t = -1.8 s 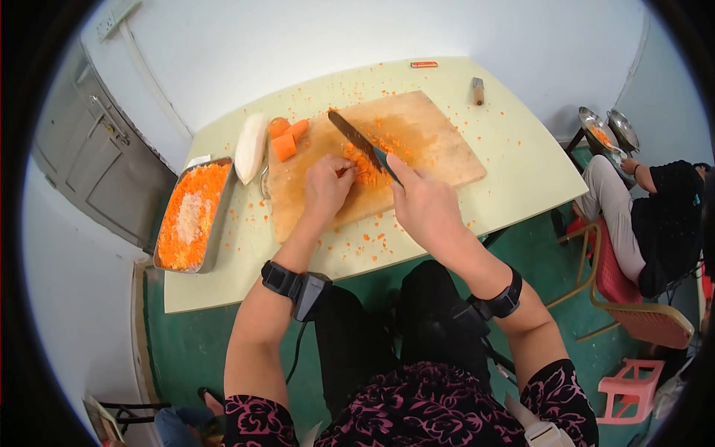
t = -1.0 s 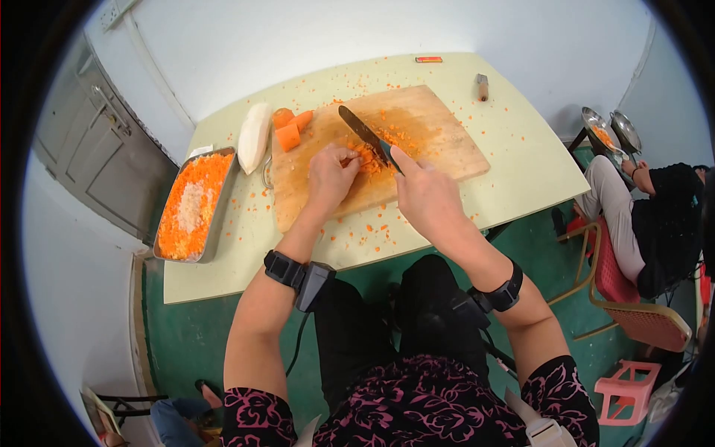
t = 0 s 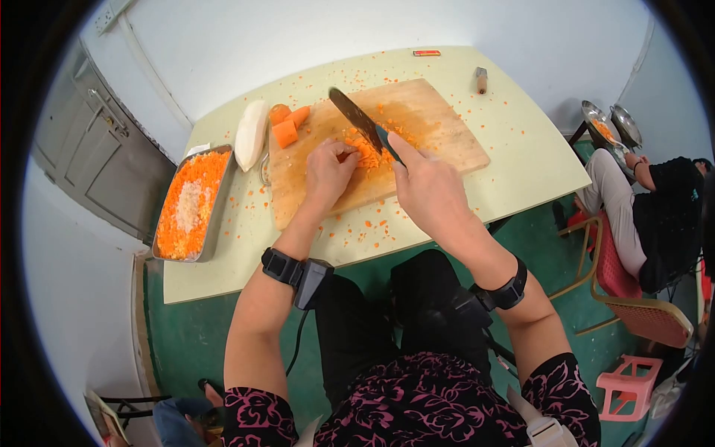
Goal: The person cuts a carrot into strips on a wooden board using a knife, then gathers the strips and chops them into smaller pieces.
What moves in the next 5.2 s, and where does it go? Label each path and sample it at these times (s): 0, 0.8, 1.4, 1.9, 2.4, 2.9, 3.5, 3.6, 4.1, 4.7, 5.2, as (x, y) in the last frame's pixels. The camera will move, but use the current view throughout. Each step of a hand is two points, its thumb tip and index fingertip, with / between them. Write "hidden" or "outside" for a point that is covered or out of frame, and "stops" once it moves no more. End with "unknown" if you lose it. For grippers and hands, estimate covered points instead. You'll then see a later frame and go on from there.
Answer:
black kitchen knife with teal handle: (365, 124) (364, 129) (367, 139) (368, 128) (366, 129) (366, 136) (369, 126) (370, 131) (369, 131) (366, 122) (363, 134)
right hand: (401, 169)/(396, 137) (409, 175)/(398, 140) (411, 187)/(401, 150) (402, 167)/(394, 136) (405, 178)/(400, 145) (403, 176)/(397, 144) (404, 171)/(399, 141) (406, 169)/(401, 139) (415, 171)/(413, 150) (402, 158)/(396, 134) (399, 163)/(394, 139)

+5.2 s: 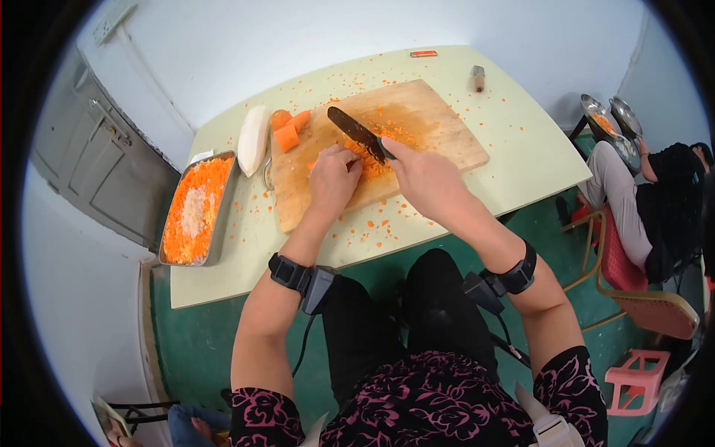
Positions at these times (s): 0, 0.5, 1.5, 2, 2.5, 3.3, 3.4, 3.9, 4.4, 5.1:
black kitchen knife with teal handle: (362, 135) (364, 134) (363, 121) (363, 124) (371, 133) (358, 121) (359, 136) (359, 119) (361, 134) (356, 127)

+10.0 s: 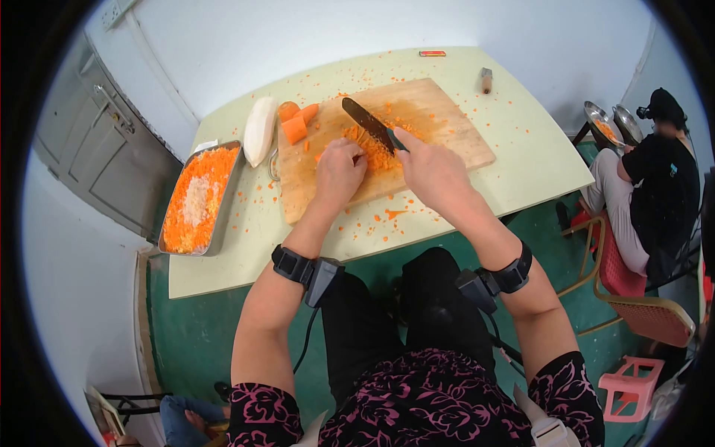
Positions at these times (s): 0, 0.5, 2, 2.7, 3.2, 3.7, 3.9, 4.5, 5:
black kitchen knife with teal handle: (374, 125) (415, 114) (432, 118) stops
flat carrot slice: hidden hidden hidden hidden (326, 160) (324, 158) (308, 147) (303, 135) (283, 162)
left hand: (362, 155)/(360, 153) (355, 148)/(355, 147) (366, 157)/(352, 129) (363, 151)/(363, 137) (344, 130)/(342, 119) (318, 166)/(308, 159) (297, 150)/(295, 143) (291, 135)/(296, 123) (272, 158)/(270, 152)
right hand: (404, 153)/(404, 132) (447, 141)/(441, 133) (459, 162)/(454, 148) stops

